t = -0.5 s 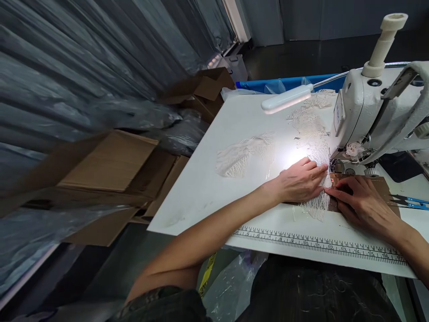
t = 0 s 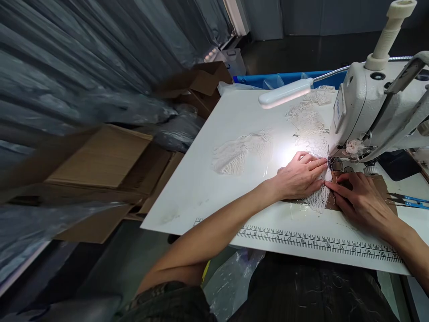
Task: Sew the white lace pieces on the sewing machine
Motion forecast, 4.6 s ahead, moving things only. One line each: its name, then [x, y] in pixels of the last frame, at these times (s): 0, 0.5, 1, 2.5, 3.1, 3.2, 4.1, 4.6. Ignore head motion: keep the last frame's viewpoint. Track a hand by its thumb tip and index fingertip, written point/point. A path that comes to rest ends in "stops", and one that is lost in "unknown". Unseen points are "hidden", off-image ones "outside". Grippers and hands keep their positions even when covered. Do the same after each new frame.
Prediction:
white lace piece: [318, 194] [319, 194] [320, 192] [324, 180] [323, 177] [327, 175] [321, 171] [320, 164]
left hand: [323, 181]/[325, 167] [324, 181]/[328, 168] [323, 182]/[327, 169] [323, 168]/[325, 162] [323, 169]/[322, 166] [326, 183]/[323, 180] [323, 179]/[322, 181] [325, 187]/[324, 189]
right hand: [336, 192]/[325, 184] [336, 192]/[324, 184] [335, 191]/[323, 183] [336, 185]/[328, 175] [347, 182]/[338, 170] [347, 182]/[338, 171] [336, 192]/[324, 184] [337, 199]/[324, 196]

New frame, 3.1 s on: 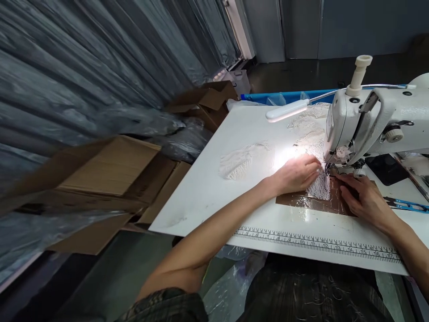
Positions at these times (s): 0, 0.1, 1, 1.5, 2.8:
white lace piece: [320, 182] [323, 179] [317, 175] [317, 169] [316, 167]
left hand: [319, 173]/[319, 171] [322, 186]/[319, 184] [319, 181]/[319, 184] [322, 190]/[321, 193] [318, 202]/[316, 199]
right hand: [341, 186]/[334, 176] [341, 185]/[333, 176] [332, 194]/[321, 188] [333, 201]/[321, 199] [334, 192]/[322, 189]

